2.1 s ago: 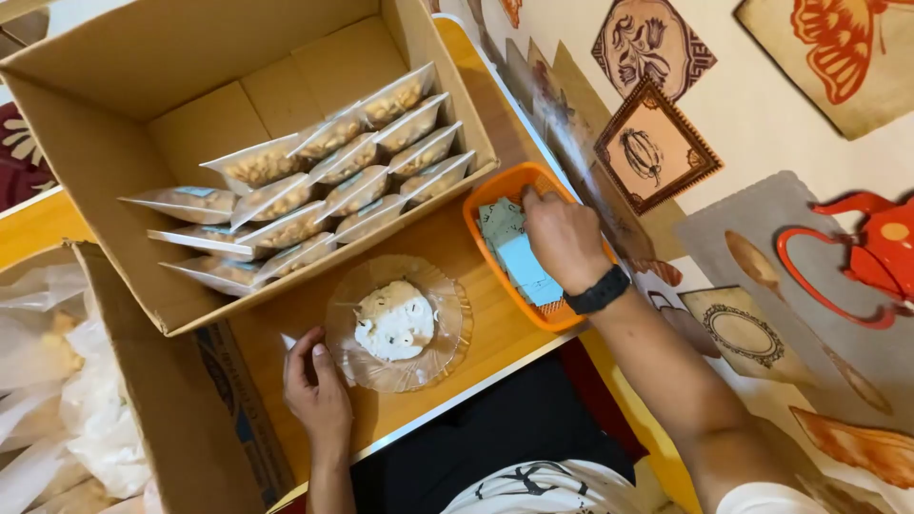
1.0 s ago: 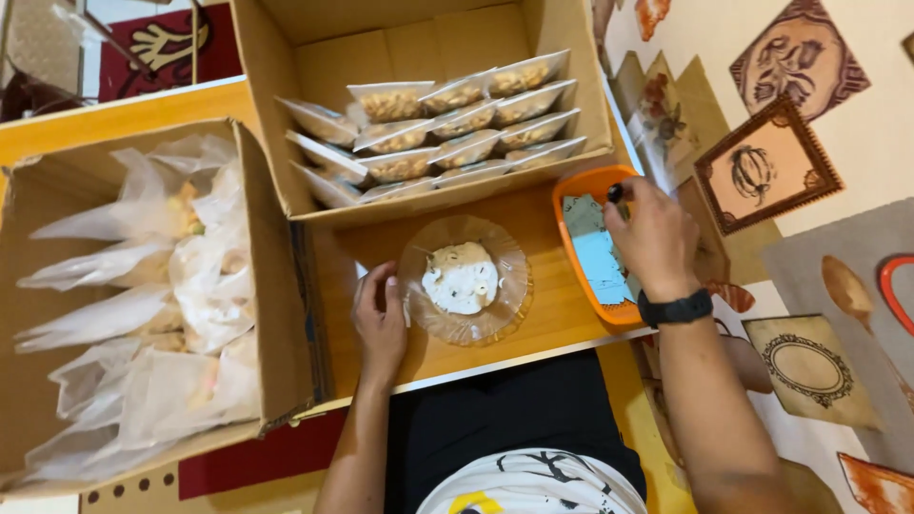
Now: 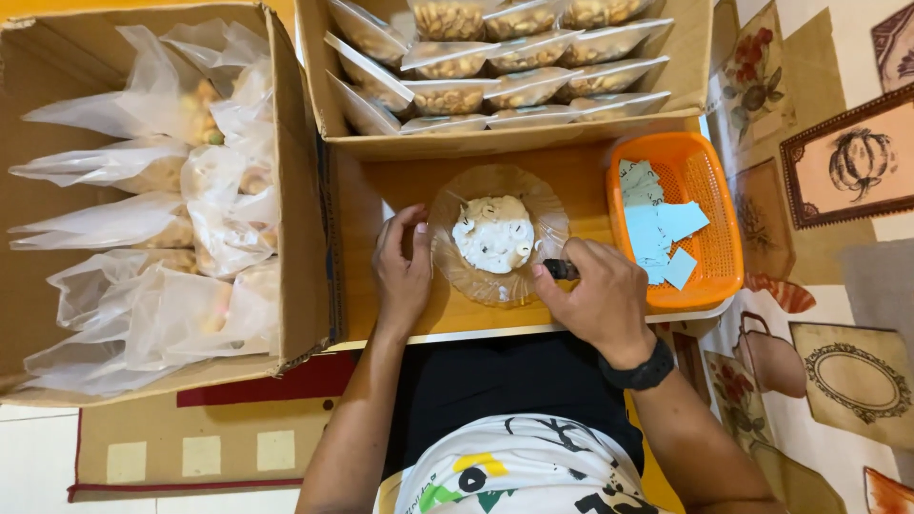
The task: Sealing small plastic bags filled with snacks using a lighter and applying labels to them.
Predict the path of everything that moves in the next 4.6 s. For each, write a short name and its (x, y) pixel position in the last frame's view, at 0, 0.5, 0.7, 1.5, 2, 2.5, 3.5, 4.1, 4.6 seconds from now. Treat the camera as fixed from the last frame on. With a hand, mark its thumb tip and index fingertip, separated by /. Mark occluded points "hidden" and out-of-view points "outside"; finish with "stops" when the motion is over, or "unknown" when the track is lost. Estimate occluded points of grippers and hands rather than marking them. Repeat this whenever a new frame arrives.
right hand: (534, 270)/(572, 277) (533, 271)/(570, 240) (540, 271)/(573, 231) (539, 274)/(572, 236) (537, 270)/(572, 242) stops

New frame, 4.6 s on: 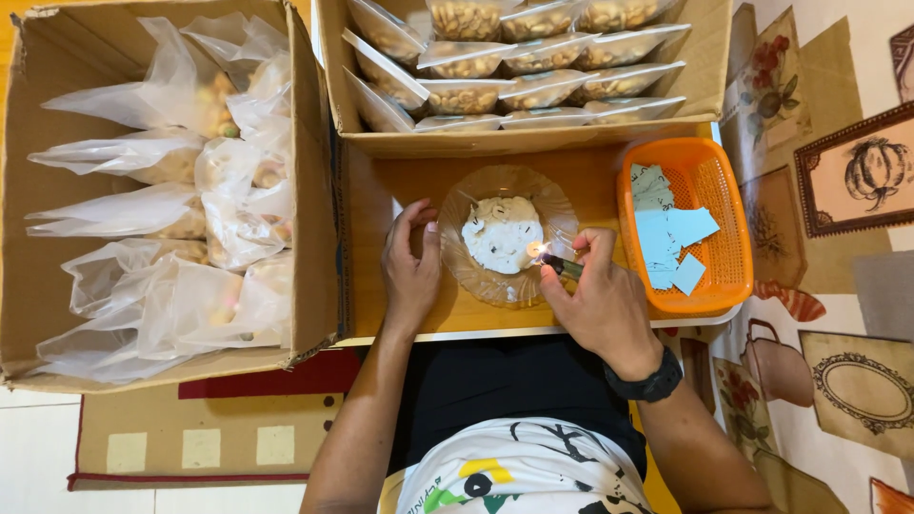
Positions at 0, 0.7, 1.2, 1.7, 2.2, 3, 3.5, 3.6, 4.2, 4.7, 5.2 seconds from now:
dark lighter: (564, 266) (718, 203) (686, 180) (683, 174) (682, 183) (679, 197) stops
clear plastic bag of peanuts: (106, 356) (106, 356) (106, 356) (106, 356) (106, 356) (106, 356) (106, 356) (106, 356) (47, 354) (232, 312) (437, 267)
left hand: (431, 228)/(429, 203) (435, 222)/(433, 203) (444, 224)/(442, 201) (443, 223)/(441, 200) (468, 280)/(480, 263) (111, 384)/(100, 378) (101, 408)/(97, 398) (100, 402)/(93, 400) (65, 388)/(89, 371) outside (160, 497)/(82, 400)
right hand: (548, 273)/(582, 247) (718, 212)/(728, 196) (686, 201)/(704, 193) (694, 202)/(692, 201) (646, 166)/(644, 173) (217, 369)/(213, 361) (168, 384)/(164, 373) (166, 386)/(162, 372) (168, 389)/(153, 368) (118, 370)/(79, 329) (373, 384)/(371, 326)

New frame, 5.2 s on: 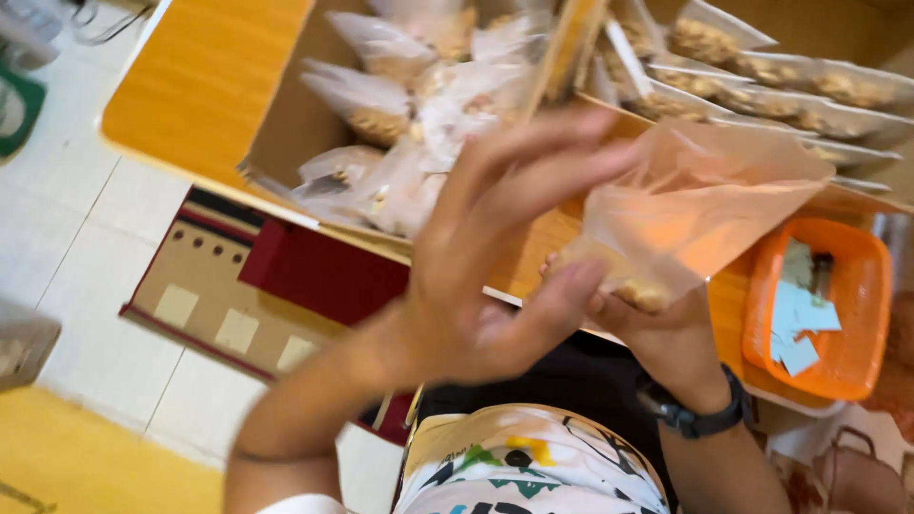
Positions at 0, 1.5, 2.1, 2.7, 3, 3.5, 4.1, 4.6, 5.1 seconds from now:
clear plastic bag of peanuts: (671, 221) (669, 317) (666, 313) (662, 335) (665, 332) (716, 286) (718, 295) (713, 297) (698, 272)
left hand: (591, 254)/(606, 152) (731, 311)/(731, 292) (748, 255)/(765, 224) (764, 270)/(739, 266) (770, 267)/(762, 267) (719, 402)/(710, 330) (703, 361)/(704, 330) (690, 329)/(691, 299) (710, 342)/(707, 307)
right hand: (584, 293)/(583, 250) (646, 390)/(649, 350) (654, 384)/(641, 348) (639, 399)/(624, 364) (637, 397)/(623, 360) (712, 354)/(686, 356) (718, 339)/(699, 335) (733, 334)/(710, 349) (720, 332)/(707, 320)

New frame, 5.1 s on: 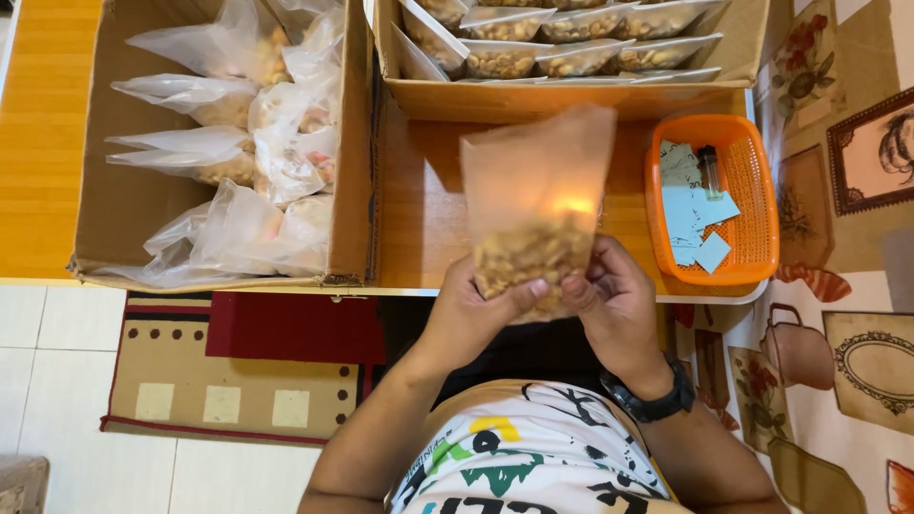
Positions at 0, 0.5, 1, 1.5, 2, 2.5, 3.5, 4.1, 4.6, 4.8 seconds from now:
clear plastic bag of peanuts: (537, 217) (488, 199) (489, 197) (498, 205) (473, 190) (478, 192) (479, 198) stops
left hand: (555, 283)/(550, 249) (522, 267)/(510, 229) (515, 258)/(508, 224) (530, 271)/(517, 234) (510, 251)/(500, 215) (508, 251)/(496, 216) (505, 252)/(496, 219) (514, 252)/(507, 215) stops
right hand: (567, 269)/(562, 259) (548, 310)/(558, 298) (555, 293)/(552, 303) (553, 291)/(550, 298) (547, 289)/(540, 284) (557, 283)/(546, 295) (551, 287)/(552, 286) (537, 292)/(514, 296) (529, 296)/(515, 306) (522, 309)/(522, 312)

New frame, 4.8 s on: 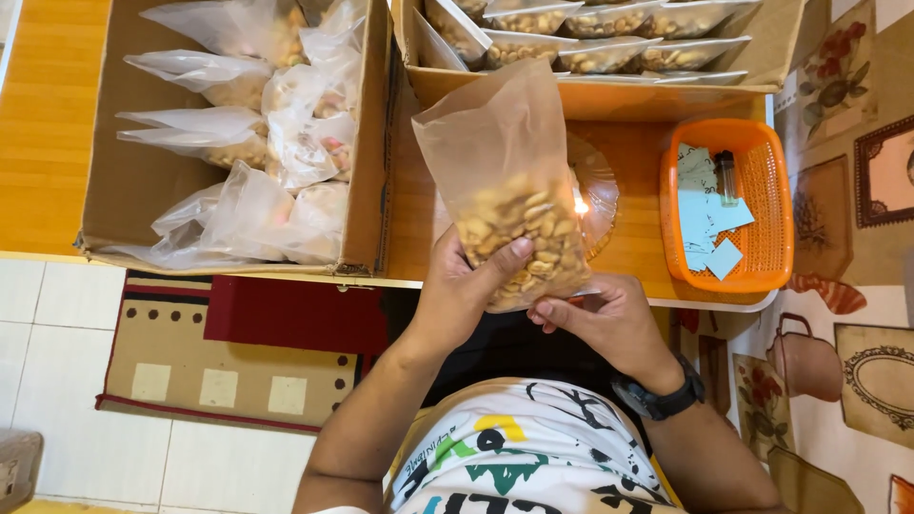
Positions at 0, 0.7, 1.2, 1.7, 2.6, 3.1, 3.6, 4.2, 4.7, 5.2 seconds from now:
clear plastic bag of peanuts: (508, 191) (513, 191) (504, 188) (490, 189) (504, 206) (509, 224) (558, 277) (573, 293) (558, 291) (573, 294)
left hand: (532, 243)/(526, 210) (542, 255)/(542, 222) (529, 250)/(525, 208) (517, 241)/(513, 201) (510, 243)/(521, 226) (491, 237)/(523, 231) (533, 268)/(564, 297) (531, 293)/(565, 311) (566, 336)/(568, 309) (572, 346)/(574, 325)
right hand: (537, 307)/(537, 309) (524, 309)/(520, 291) (503, 309)/(497, 309) (491, 325)/(478, 324) (540, 321)/(516, 333) (544, 321)/(516, 339) (591, 295)/(577, 256) (608, 246)/(597, 195) (533, 206)/(564, 207) (568, 248)/(558, 217)

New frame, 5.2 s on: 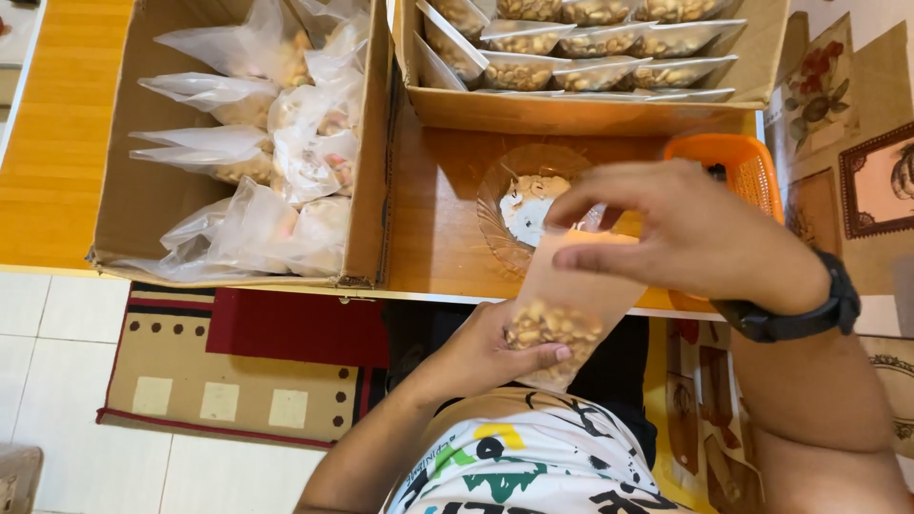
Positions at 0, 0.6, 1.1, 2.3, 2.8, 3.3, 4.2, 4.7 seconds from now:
clear plastic bag of peanuts: (568, 304) (561, 289) (555, 287) (553, 302) (549, 297) (544, 302) (589, 322) (592, 321)
left hand: (568, 355)/(571, 334) (559, 341)/(552, 327) (545, 342)/(533, 334) (545, 354)/(539, 329) (545, 354)/(534, 335) (539, 357)/(539, 336) (587, 358)/(590, 339) (592, 354)/(593, 333)
right hand: (562, 259)/(552, 230) (575, 249)/(588, 225) (589, 273)/(596, 225) (525, 272)/(537, 268) (546, 209)/(561, 229) (599, 307)/(607, 293) (700, 231)/(694, 214) (699, 247)/(698, 235)

